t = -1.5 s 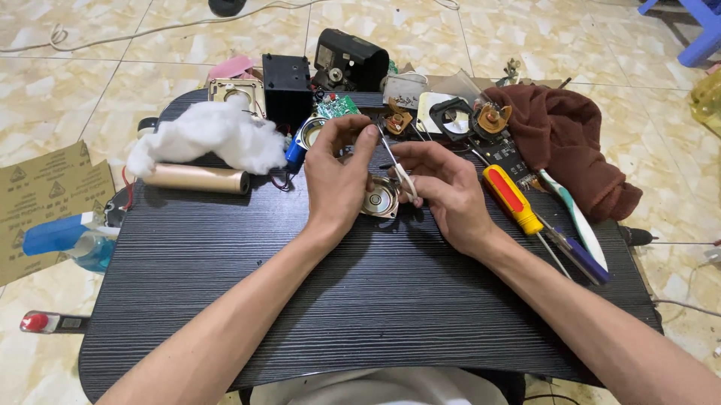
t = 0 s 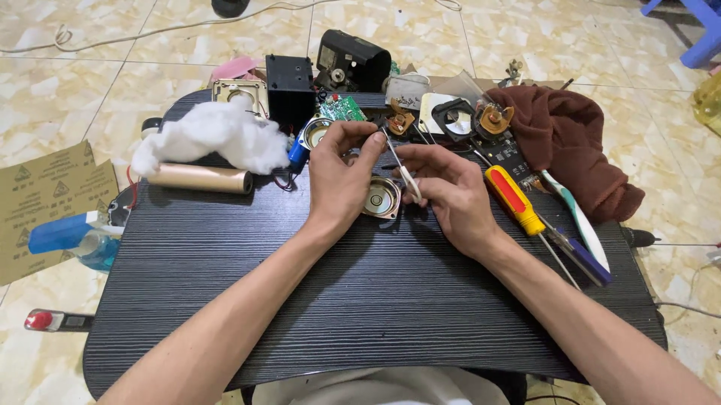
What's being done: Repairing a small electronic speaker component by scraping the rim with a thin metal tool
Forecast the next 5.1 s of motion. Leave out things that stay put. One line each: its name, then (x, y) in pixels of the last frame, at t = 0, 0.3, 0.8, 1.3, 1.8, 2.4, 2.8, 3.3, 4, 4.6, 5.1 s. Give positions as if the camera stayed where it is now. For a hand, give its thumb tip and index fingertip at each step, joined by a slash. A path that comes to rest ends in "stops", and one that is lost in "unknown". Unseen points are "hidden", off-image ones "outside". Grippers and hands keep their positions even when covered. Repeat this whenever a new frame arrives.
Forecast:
small white-handled scissors: (403, 170) (403, 171) (403, 170) (408, 166) (396, 183) (387, 192) (391, 185) (457, 191) (469, 180) (482, 169) (482, 169)
left hand: (380, 136)/(375, 127) (378, 138)/(373, 127) (380, 137)/(376, 129) (377, 134)/(375, 124) (380, 137)/(381, 125) (376, 138)/(377, 130) (379, 141)/(380, 133) (380, 142)/(385, 134) (375, 141)/(386, 134) (391, 150)/(403, 141) (420, 187)/(402, 153)
right hand: (409, 183)/(398, 147) (408, 184)/(396, 146) (407, 186)/(398, 147) (415, 182)/(406, 147) (406, 185)/(397, 167) (392, 203)/(386, 186) (392, 196)/(395, 192) (465, 187)/(457, 195) (448, 175)/(457, 176) (406, 173)/(396, 152) (415, 161)/(413, 158)

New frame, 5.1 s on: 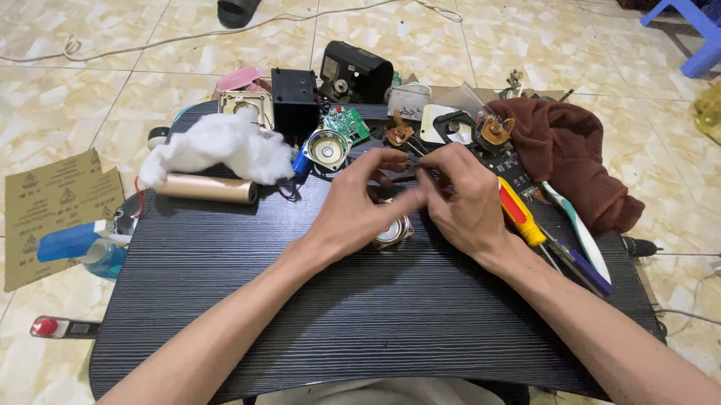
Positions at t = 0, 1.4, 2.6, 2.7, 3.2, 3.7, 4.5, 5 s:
small metal speaker frame: (391, 230) (384, 177) stops
left hand: (426, 195)/(408, 160) (393, 199)/(395, 142) (388, 193)/(390, 140) (391, 196)/(392, 143) (375, 171)/(389, 146) (380, 164)/(385, 149) (376, 163)/(375, 150) (377, 165)/(376, 153)
right hand: (420, 168)/(419, 166) (404, 189)/(399, 189) (402, 189)/(397, 180) (400, 189)/(398, 181) (399, 189)/(399, 180) (399, 194)/(395, 191) (390, 204)/(390, 198) (390, 204)/(393, 201)

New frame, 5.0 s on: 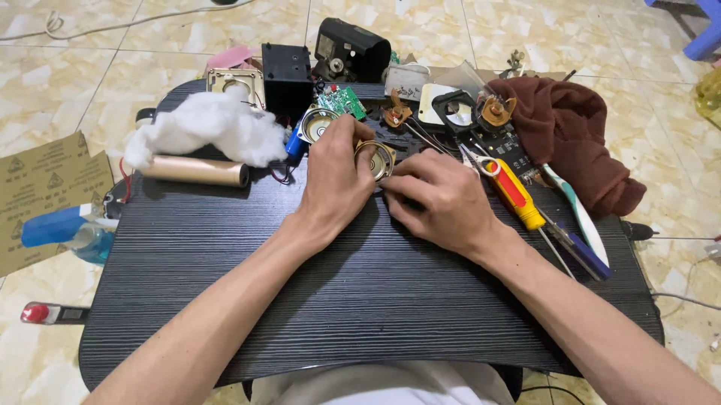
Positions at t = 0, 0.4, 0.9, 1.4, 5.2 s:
left hand: (371, 152)/(370, 139) (370, 150)/(371, 138) (371, 151)/(371, 137) (370, 151)/(370, 138) (391, 167)/(376, 139)
right hand: (384, 192)/(387, 188) (391, 181)/(394, 177) (387, 188)/(392, 183) (388, 191)/(389, 186) (449, 395)/(464, 403)

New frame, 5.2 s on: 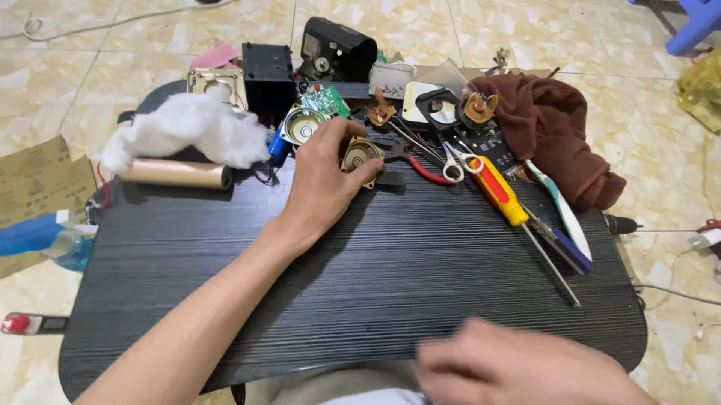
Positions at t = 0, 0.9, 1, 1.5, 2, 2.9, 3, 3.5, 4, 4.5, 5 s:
left hand: (376, 165)/(361, 137) (360, 143)/(361, 134) (363, 149)/(363, 136) (364, 148)/(359, 135) (362, 147)/(360, 138) (365, 146)/(361, 137) (364, 146)/(361, 137) (366, 146)/(363, 137) (371, 148)/(374, 135) (376, 157)/(382, 111) (380, 147)/(385, 141)
right hand: (436, 393)/(451, 401) (385, 176)/(380, 164) (384, 173)/(376, 164) (375, 187)/(376, 178) (377, 189)/(376, 179) (378, 178)/(384, 173) (374, 191)/(378, 185) stops

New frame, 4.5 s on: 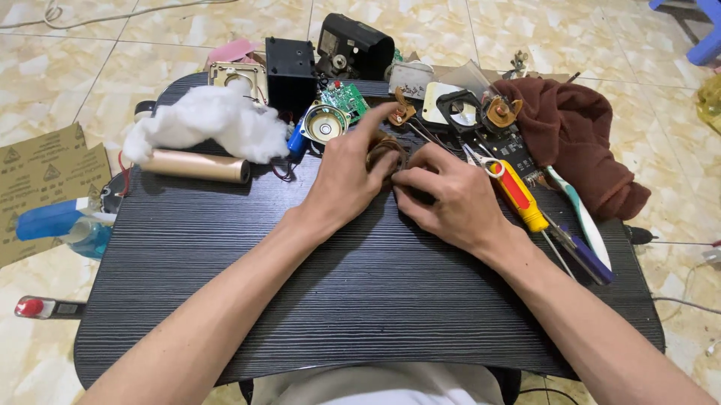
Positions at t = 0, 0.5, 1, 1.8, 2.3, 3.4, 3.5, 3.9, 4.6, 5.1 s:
left hand: (394, 158)/(402, 113) (398, 149)/(403, 143) (397, 146)/(401, 142) (392, 149)/(397, 147) (391, 150)/(396, 148) (392, 149)/(396, 148) (392, 149)/(395, 148) (392, 149)/(395, 149) (391, 159)/(393, 157) (389, 158)/(394, 159)
right hand: (393, 189)/(396, 184) (394, 191)/(396, 184) (404, 177)/(411, 171) (400, 179)/(408, 175) (402, 179)/(409, 171) (403, 172)/(407, 165) (398, 181)/(401, 177) (397, 180)/(405, 173) (399, 168)/(409, 164) (402, 164)/(411, 169)

